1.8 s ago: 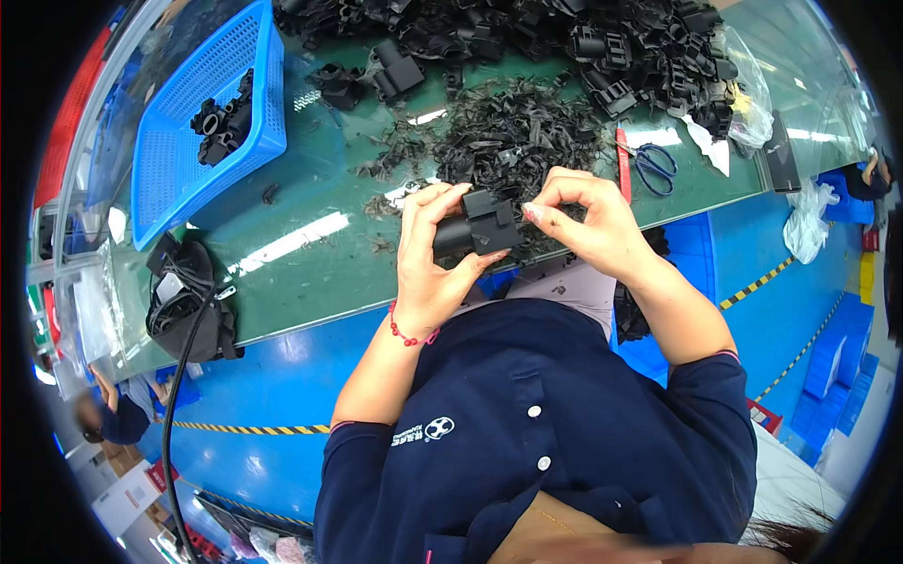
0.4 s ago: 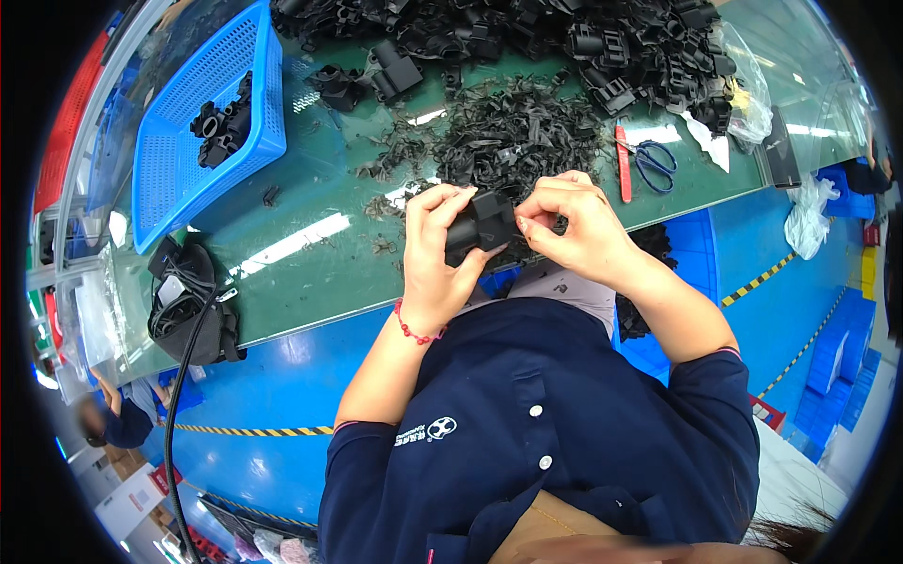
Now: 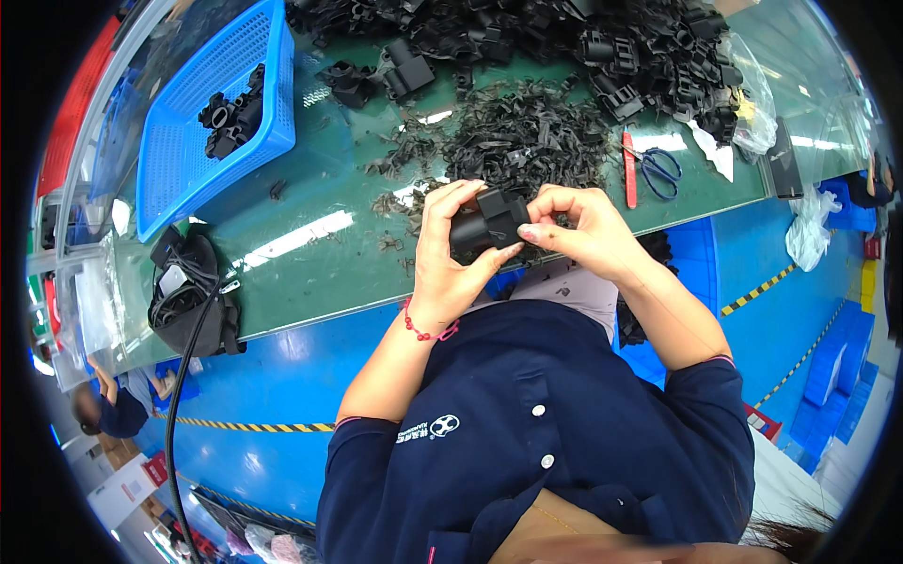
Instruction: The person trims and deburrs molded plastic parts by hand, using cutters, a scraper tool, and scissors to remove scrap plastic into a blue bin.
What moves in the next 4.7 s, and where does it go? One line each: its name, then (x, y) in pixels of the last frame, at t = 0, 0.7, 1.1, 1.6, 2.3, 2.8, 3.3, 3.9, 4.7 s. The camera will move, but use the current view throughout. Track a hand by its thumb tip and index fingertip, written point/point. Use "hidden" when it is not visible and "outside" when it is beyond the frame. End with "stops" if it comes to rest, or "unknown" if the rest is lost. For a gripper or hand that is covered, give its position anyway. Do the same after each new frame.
black molded plastic part: (490, 224) (497, 231) (506, 234) (503, 231) (489, 220) (500, 229) (487, 222) (492, 231) (478, 227)
left hand: (513, 248)/(475, 180) (512, 243)/(493, 183) (505, 247)/(500, 189) (495, 243)/(490, 181) (514, 243)/(479, 173) (484, 238)/(490, 181) (514, 250)/(479, 175) (525, 265)/(484, 179) (484, 260)/(479, 184)
right hand: (523, 241)/(524, 223) (530, 230)/(526, 218) (534, 235)/(536, 228) (523, 225)/(518, 211) (531, 204)/(536, 201) (524, 225)/(526, 217) (528, 213)/(529, 201) (524, 220)/(521, 214) (522, 227)/(516, 215)

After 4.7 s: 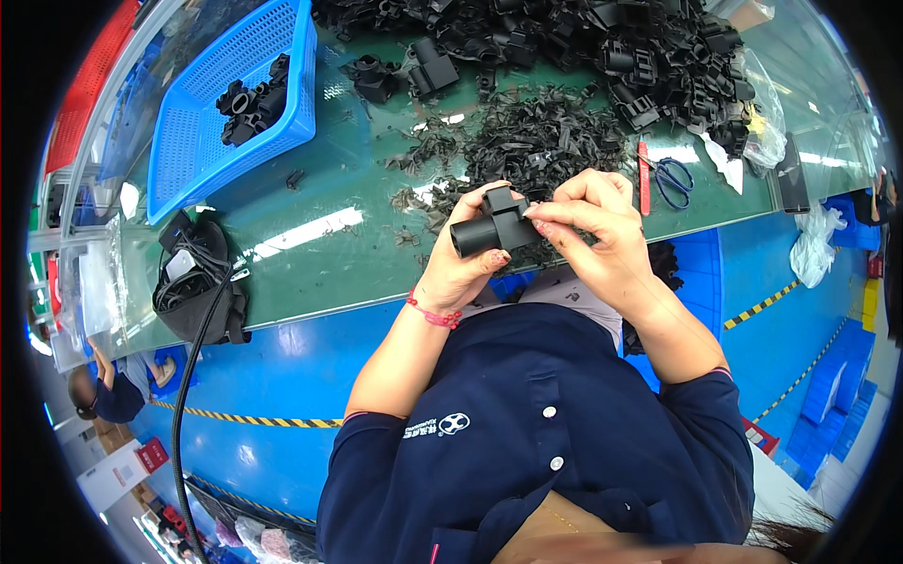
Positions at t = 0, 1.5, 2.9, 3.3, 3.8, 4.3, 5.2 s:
black molded plastic part: (498, 226) (489, 200) (505, 205) (508, 203) (527, 218) (533, 236) (543, 311)
left hand: (504, 258)/(500, 184) (486, 226)/(471, 170) (495, 210)/(479, 177) (496, 212)/(476, 182) (496, 221)/(509, 182) (421, 211)/(433, 202) (527, 308)/(533, 261)
right hand: (541, 227)/(537, 215) (545, 222)/(552, 150) (548, 222)/(546, 214) (567, 193)/(570, 193) (515, 262)/(539, 180) (534, 269)/(550, 202) (567, 332)/(526, 257)

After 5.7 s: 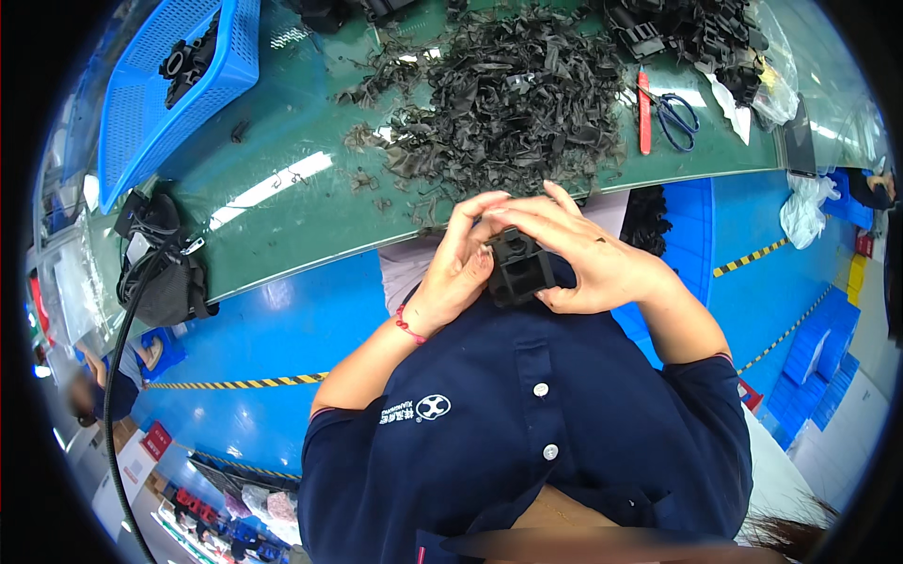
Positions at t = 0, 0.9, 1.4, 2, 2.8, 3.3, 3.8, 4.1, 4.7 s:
black molded plastic part: (518, 266) (499, 208) (507, 208) (507, 192) (513, 199) (520, 207) (513, 196) (514, 199) (510, 192)
left hand: (495, 256)/(500, 195) (484, 179)/(484, 184) (505, 185)/(498, 184) (491, 160)/(495, 164) (499, 167)/(500, 170) (516, 174)/(507, 178) (488, 156)/(494, 165) (486, 158)/(501, 161) (498, 163)/(499, 164)
right hand: (545, 290)/(499, 210) (535, 212)/(524, 198) (544, 206)/(537, 197) (541, 183)/(544, 180) (555, 193)/(545, 183) (557, 201)/(547, 192) (568, 172)/(567, 162) (579, 163)/(580, 152) (539, 196)/(540, 190)

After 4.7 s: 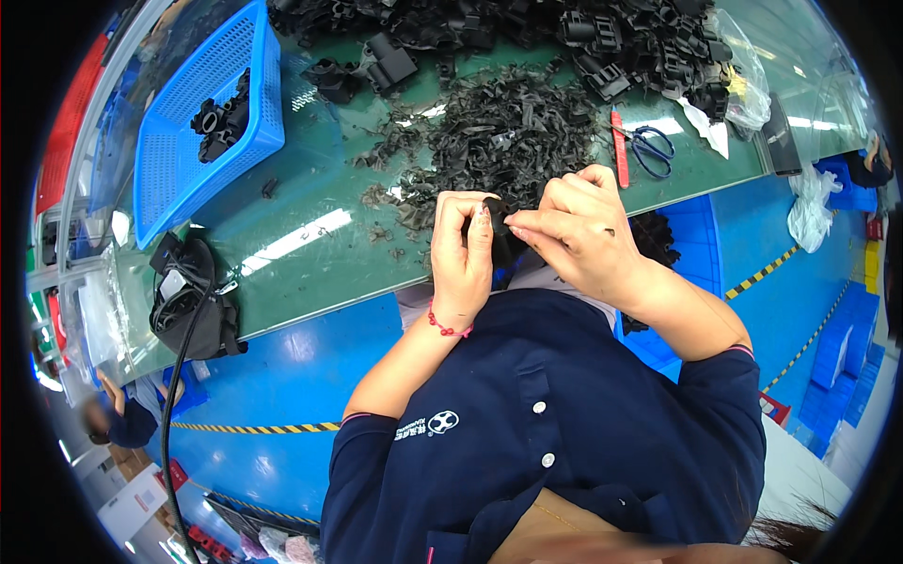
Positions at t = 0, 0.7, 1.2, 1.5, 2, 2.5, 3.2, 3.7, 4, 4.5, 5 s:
black molded plastic part: (499, 234) (498, 223) (500, 217) (497, 219) (492, 219) (532, 268) (516, 263) (514, 251) (509, 244) stops
blue-handled scissors: (643, 144) (643, 144) (643, 144) (643, 144) (643, 144) (643, 144) (645, 143) (575, 218) (544, 242) (521, 235) (519, 231)
left hand: (487, 211)/(489, 212) (503, 222)/(491, 217) (491, 203)/(484, 203) (462, 197)/(472, 194) (451, 201)/(460, 199) (532, 310)/(527, 204) (534, 298)/(518, 216) (535, 279)/(506, 204) (537, 267)/(496, 199) (539, 261)/(488, 197) (539, 265)/(496, 202)
right hand: (522, 234)/(521, 229) (512, 224)/(507, 217) (516, 206)/(519, 199) (544, 187)/(542, 176) (541, 205)/(520, 188) (558, 303)/(515, 227) (667, 162)/(659, 138) (606, 239)/(592, 195) (585, 257)/(569, 224) (573, 255)/(552, 221) (576, 257)/(563, 230)

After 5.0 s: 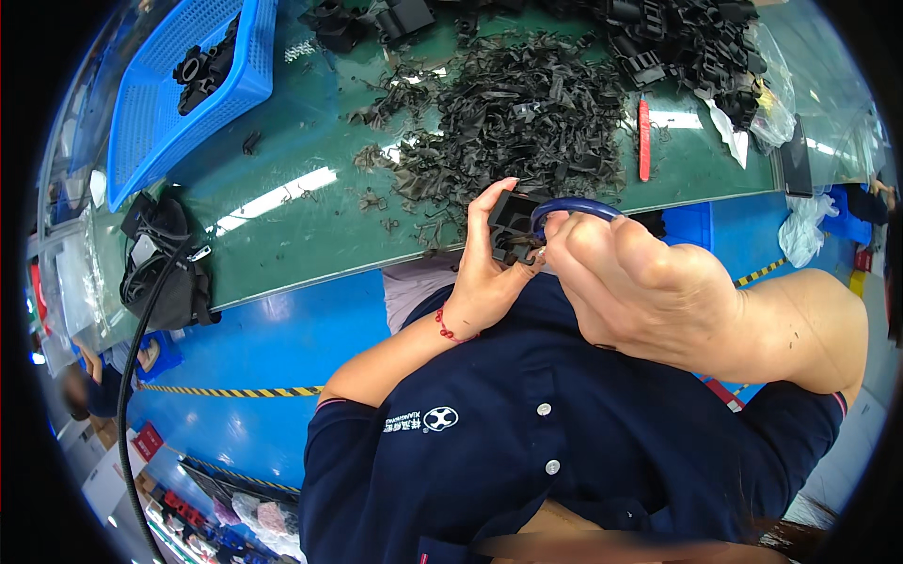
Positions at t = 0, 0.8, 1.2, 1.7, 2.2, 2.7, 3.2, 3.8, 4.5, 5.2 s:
black molded plastic part: (518, 227) (514, 227) (516, 230) (515, 227) (512, 232) (510, 232) (508, 236) (521, 239) (509, 234) (416, 214)
blue-handled scissors: (556, 226) (559, 226) (576, 218) (555, 222) (543, 225) (547, 225) (552, 234) (590, 219) (587, 242) (568, 229)
left hand: (550, 254)/(509, 179) (549, 255)/(508, 179) (547, 258)/(504, 181) (549, 250)/(502, 178) (552, 257)/(508, 183) (552, 259)/(509, 186) (546, 260)/(501, 187) (554, 264)/(514, 184) (543, 257)/(496, 193) (473, 239)/(389, 190)
right hand: (605, 258)/(596, 227) (606, 251)/(599, 227) (614, 240)/(595, 199) (598, 248)/(576, 214) (579, 277)/(579, 232) (593, 256)/(585, 227) (590, 252)/(579, 229) (620, 246)/(611, 192) (619, 267)/(612, 216) (598, 247)/(591, 193)

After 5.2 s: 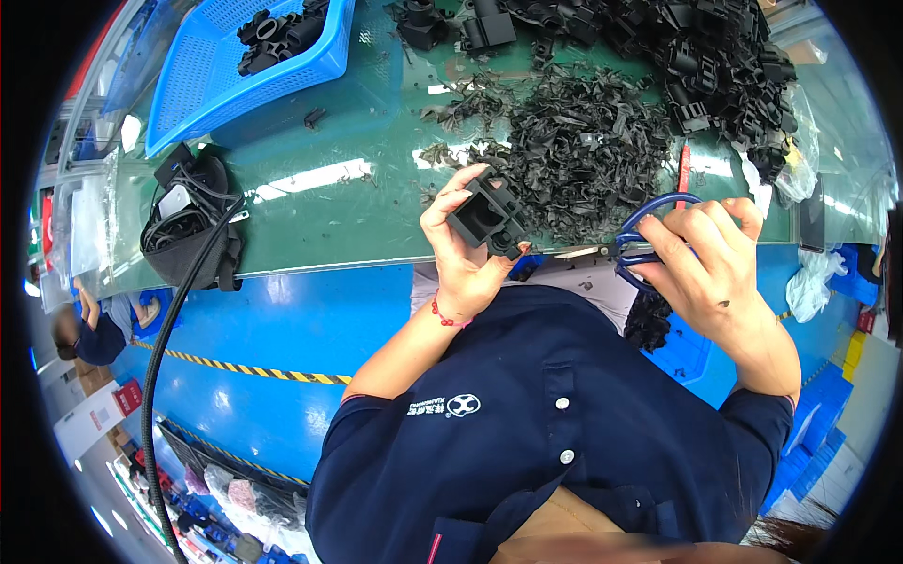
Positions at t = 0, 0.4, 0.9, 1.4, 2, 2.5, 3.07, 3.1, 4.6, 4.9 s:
black molded plastic part: (487, 216) (504, 227) (526, 234) (534, 247) (542, 258) (549, 260) (553, 263) (553, 263) (558, 256) (558, 257)
blue-handled scissors: (632, 250) (612, 237) (593, 241) (591, 248) (612, 254) (607, 257) (604, 260) (604, 260) (613, 258) (616, 259)
left hand: (533, 248)/(466, 189) (544, 265)/(488, 198) (557, 279)/(512, 202) (564, 295)/(525, 211) (562, 300)/(538, 218) (564, 302)/(546, 219) (564, 308)/(551, 222) (564, 309)/(551, 222) (574, 302)/(557, 211) (573, 303)/(556, 212)
right hand: (643, 270)/(648, 223) (636, 252)/(633, 212) (631, 258)/(625, 232) (638, 270)/(645, 263) (652, 267)/(643, 236) (649, 262)/(639, 255) (646, 270)/(647, 263) (648, 270)/(650, 264) (652, 270)/(648, 248) (652, 279)/(644, 254)

